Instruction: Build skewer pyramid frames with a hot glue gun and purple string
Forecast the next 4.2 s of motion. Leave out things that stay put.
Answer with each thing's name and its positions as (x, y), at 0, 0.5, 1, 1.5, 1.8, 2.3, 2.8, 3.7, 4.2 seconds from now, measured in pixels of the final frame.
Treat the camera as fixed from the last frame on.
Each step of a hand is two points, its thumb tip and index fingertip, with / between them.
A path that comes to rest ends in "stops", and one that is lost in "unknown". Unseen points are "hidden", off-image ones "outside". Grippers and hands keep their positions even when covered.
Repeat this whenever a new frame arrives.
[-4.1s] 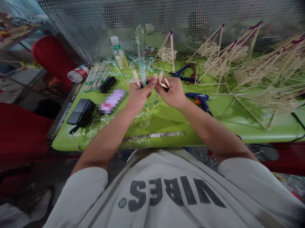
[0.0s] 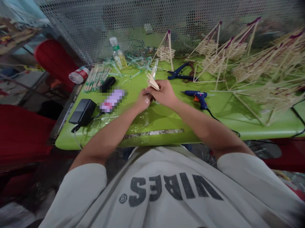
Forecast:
bundle of wooden sticks: (154, 84) (201, 59) (200, 59) (157, 87) (167, 79) (162, 83) (161, 86) (124, 22) (104, 25)
clear and green plastic wrappers: (152, 77) (156, 96) (130, 67) (134, 67) (141, 69) (139, 75) (154, 87) (133, 45) hidden
left hand: (158, 88)/(153, 96) (163, 92)/(155, 100) (141, 71)/(143, 81) (144, 72)/(149, 81) (141, 71)/(152, 80) (146, 77)/(152, 90) (160, 96)/(161, 95) (161, 94)/(158, 95) (161, 94)/(159, 95)
right hand: (143, 89)/(152, 93) (186, 45)/(177, 61) (170, 56)/(174, 70) (152, 92)/(156, 87) (151, 86)/(163, 90) (149, 93)/(154, 91) (151, 90)/(160, 93) (115, 34)/(118, 28) (107, 35)/(114, 32)

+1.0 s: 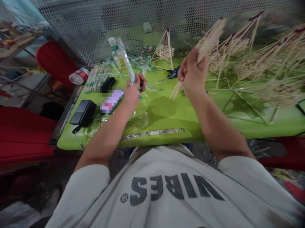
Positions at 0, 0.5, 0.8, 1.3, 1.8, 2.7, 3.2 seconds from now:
bundle of wooden sticks: (199, 56) (156, 87) (166, 77) (161, 82) (160, 85) (122, 21) (102, 25)
clear and green plastic wrappers: (129, 67) (133, 66) (139, 68) (137, 75) (153, 86) (131, 44) hidden
left hand: (140, 70)/(142, 81) (143, 71)/(148, 80) (140, 70)/(151, 80) (145, 76)/(152, 89) (159, 95)/(160, 94) (161, 93)/(158, 94) (161, 93)/(158, 94)
right hand: (168, 54)/(173, 68) (151, 91)/(155, 86) (150, 85)/(162, 89) (148, 93)/(153, 90) (150, 89)/(159, 92) (113, 33)/(116, 27) (105, 35)/(112, 32)

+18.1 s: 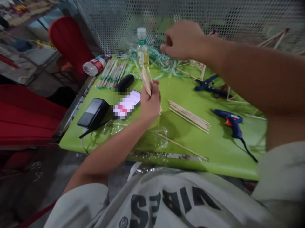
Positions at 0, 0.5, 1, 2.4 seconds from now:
bundle of wooden sticks: (189, 117) (189, 117) (183, 112) (182, 97)
bundle of wooden sticks: (149, 85) (157, 83) (156, 91) (179, 95)
single wooden stick: (183, 147) (181, 134) hidden hidden
left hand: (155, 78)/(157, 85) (165, 83)/(165, 88) (165, 88)/(163, 93) (190, 101)/(186, 105)
right hand: (161, 48)/(176, 50) (182, 132)/(181, 133) (186, 115)/(187, 111) (180, 106)/(177, 105)

